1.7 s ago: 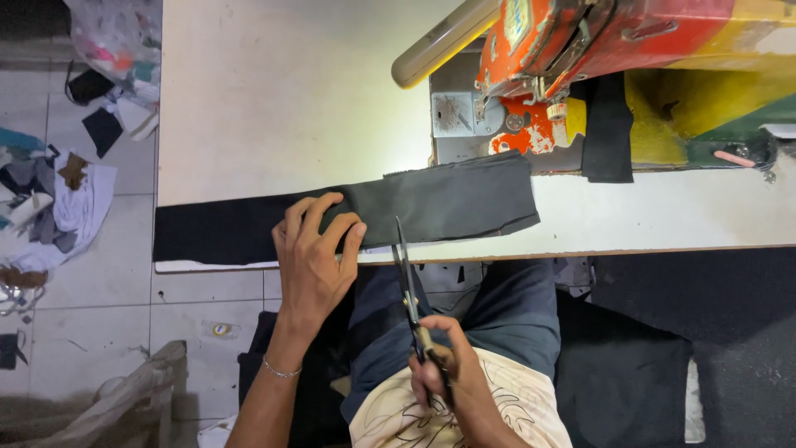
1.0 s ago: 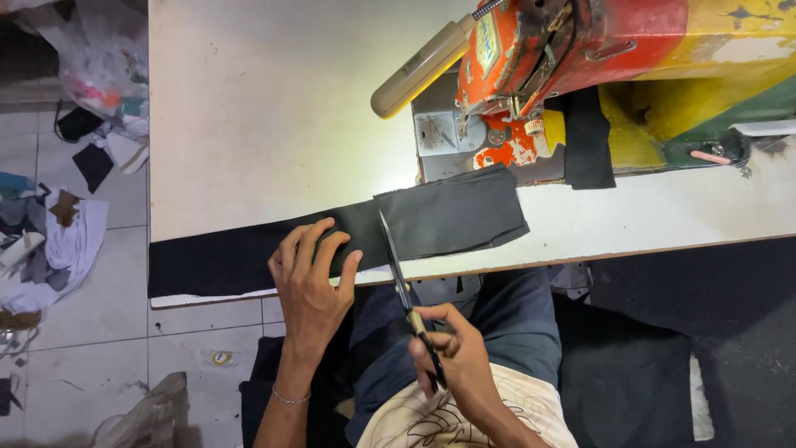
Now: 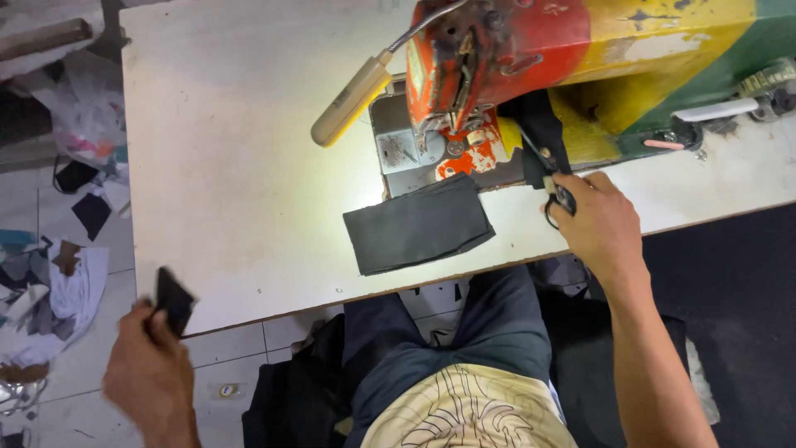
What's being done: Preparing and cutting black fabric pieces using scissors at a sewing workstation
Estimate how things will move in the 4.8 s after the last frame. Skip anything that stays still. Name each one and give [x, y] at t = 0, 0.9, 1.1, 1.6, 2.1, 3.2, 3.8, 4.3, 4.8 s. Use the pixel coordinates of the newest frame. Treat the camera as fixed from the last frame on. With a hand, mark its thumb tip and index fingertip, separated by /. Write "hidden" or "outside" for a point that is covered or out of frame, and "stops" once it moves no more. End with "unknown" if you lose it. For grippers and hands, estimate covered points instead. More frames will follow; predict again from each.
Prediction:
black-handled scissors: [551, 174] [574, 157] stops
long black fabric strip: [173, 302] outside outside hidden hidden hidden hidden hidden hidden
stack of small black fabric rectangles: [418, 225] [418, 225] [418, 225] [418, 225] [495, 177] [496, 150] [497, 160] stops
large black fabric piece: [292, 398] [292, 398] [292, 398] [292, 398] [292, 398] [285, 427] [280, 428] outside outside
left hand: [154, 318]/[145, 320] [577, 355]/[571, 344] [626, 412]/[622, 412] [543, 316]/[536, 293] [542, 247]/[514, 200] [323, 415]/[300, 401] [289, 417]/[290, 412] outside outside
right hand: [551, 206]/[555, 179] outside outside [574, 424]/[577, 408] [544, 201]/[544, 181] [538, 185]/[556, 161] [502, 238]/[505, 224] outside outside

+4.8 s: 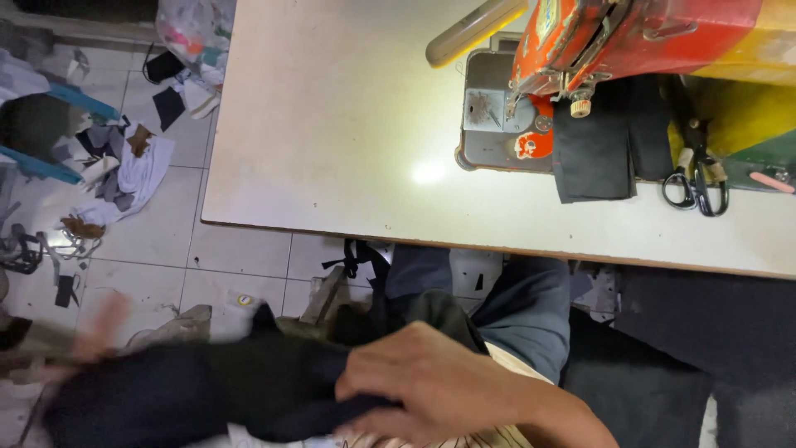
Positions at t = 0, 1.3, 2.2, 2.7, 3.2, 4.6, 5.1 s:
large black fabric piece: [236, 386] [337, 140] [373, 108] [371, 118] [369, 99] [328, 136] [356, 123]
left hand: [226, 419]/[213, 385] [405, 135]/[403, 70] [404, 47]/outside [366, 73]/[330, 35] [379, 101]/[358, 56] [69, 233]/[61, 207] [277, 170]/[281, 146]
right hand: [342, 425]/[345, 396] [427, 205]/[425, 170] [499, 198]/[531, 165] [503, 191]/[531, 156] [457, 206]/[490, 179] [506, 270]/[495, 256] [601, 284]/[615, 271]

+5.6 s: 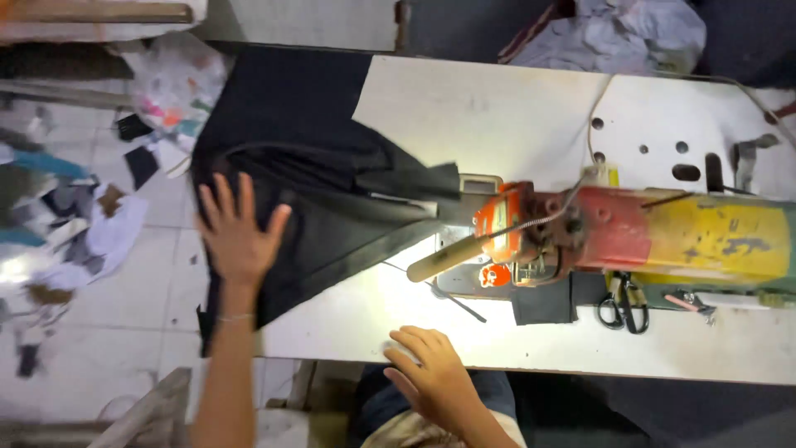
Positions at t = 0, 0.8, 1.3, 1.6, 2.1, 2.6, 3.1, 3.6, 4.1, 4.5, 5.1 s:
large black fabric piece: [298, 187] [296, 207] [297, 194] [312, 190] [311, 210] [305, 193] [293, 197] [302, 196] [299, 198] [298, 193] [297, 202]
left hand: [289, 216]/[249, 180] [320, 278]/[320, 230] [310, 247]/[330, 199] [289, 305]/[323, 251] [297, 295]/[333, 249] [367, 210]/[387, 208] [353, 139]/[367, 138] [365, 221]/[404, 217] [335, 74]/[348, 70] [336, 79]/[343, 73] [330, 77]/[338, 62]
right hand: [389, 370]/[390, 353] [380, 223]/[387, 189] [355, 346]/[385, 334] [372, 304]/[405, 303] [466, 397]/[468, 397] [348, 303]/[354, 309] [359, 362]/[372, 362] [367, 360]/[377, 365] [379, 363]/[381, 378] [385, 369]/[385, 383] [406, 361]/[409, 371]

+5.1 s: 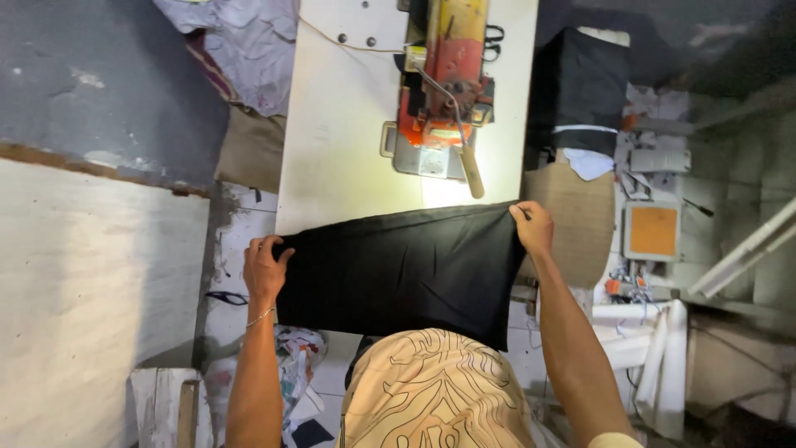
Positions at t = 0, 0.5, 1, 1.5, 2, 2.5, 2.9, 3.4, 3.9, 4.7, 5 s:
large black fabric piece: [398, 274] [398, 277] [399, 274] [400, 267] [407, 268] [402, 275] [381, 294] [447, 366] [470, 431] [460, 372] [454, 346]
left hand: [293, 248]/[280, 241] [282, 247]/[272, 241] [265, 226]/[263, 229] [277, 201]/[277, 201] [290, 212]/[277, 197] [270, 222]/[263, 209] [190, 224]/[180, 214] [162, 314]/[127, 299] outside outside outside
right hand: [510, 205]/[516, 203] [509, 203]/[516, 204] [508, 203]/[516, 204] [522, 207]/[529, 206] [519, 210]/[522, 214] [551, 227]/[568, 216] [605, 255]/[617, 253] [731, 276]/[756, 274] outside outside outside

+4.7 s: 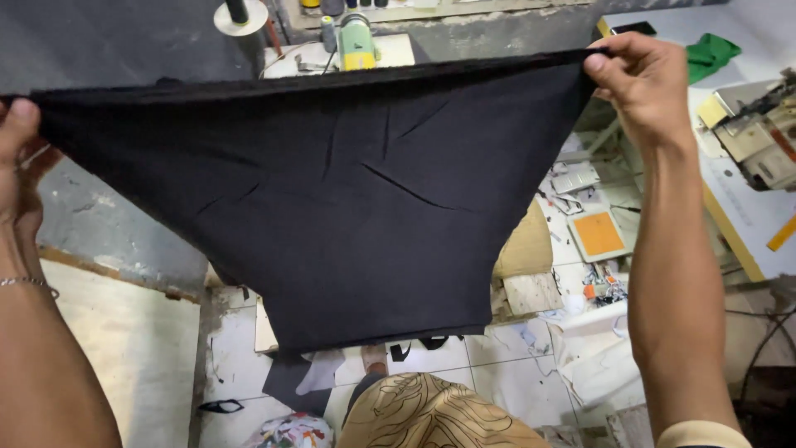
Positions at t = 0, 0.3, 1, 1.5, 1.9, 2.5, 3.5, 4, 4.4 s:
large black fabric piece: [367, 205] [367, 206] [350, 269] [367, 262] [377, 266] [336, 278] [352, 213] [355, 201] [317, 173]
left hand: [30, 108]/[22, 100] [63, 121]/[43, 117] outside [297, 202]/[297, 201] [368, 214]/[367, 213] [159, 165]/[166, 158] [348, 148]/[355, 147] [346, 140]/[351, 134] [205, 70]/[202, 62]
right hand: [585, 59]/[591, 51] [576, 68]/[588, 68] unknown

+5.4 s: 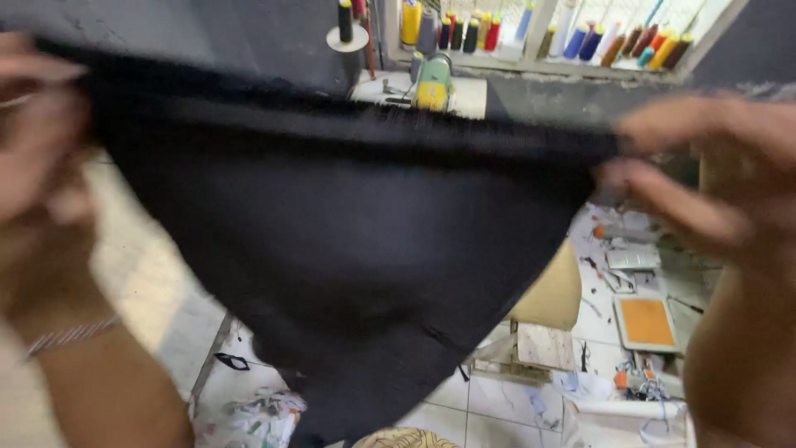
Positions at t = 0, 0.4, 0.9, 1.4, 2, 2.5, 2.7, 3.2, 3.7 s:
large black fabric piece: [354, 236] [381, 226] [365, 228] [373, 289] [359, 333] [369, 280] [386, 276] [390, 260] [389, 259]
left hand: [98, 75]/[90, 58] [198, 114]/[201, 101] [115, 166]/[110, 154] [182, 216]/[175, 204] [203, 300]/[175, 287] [322, 228]/[311, 218] [348, 228]/[340, 222] [355, 215]/[350, 210] [396, 253]/[370, 240]
right hand: [598, 159]/[618, 144] [586, 134]/[613, 107] [633, 130]/[657, 105] [587, 178]/[611, 157] [512, 334]/[518, 310] [447, 249]/[454, 232] [441, 236]/[447, 228] [441, 232]/[451, 228] [440, 228]/[450, 224]

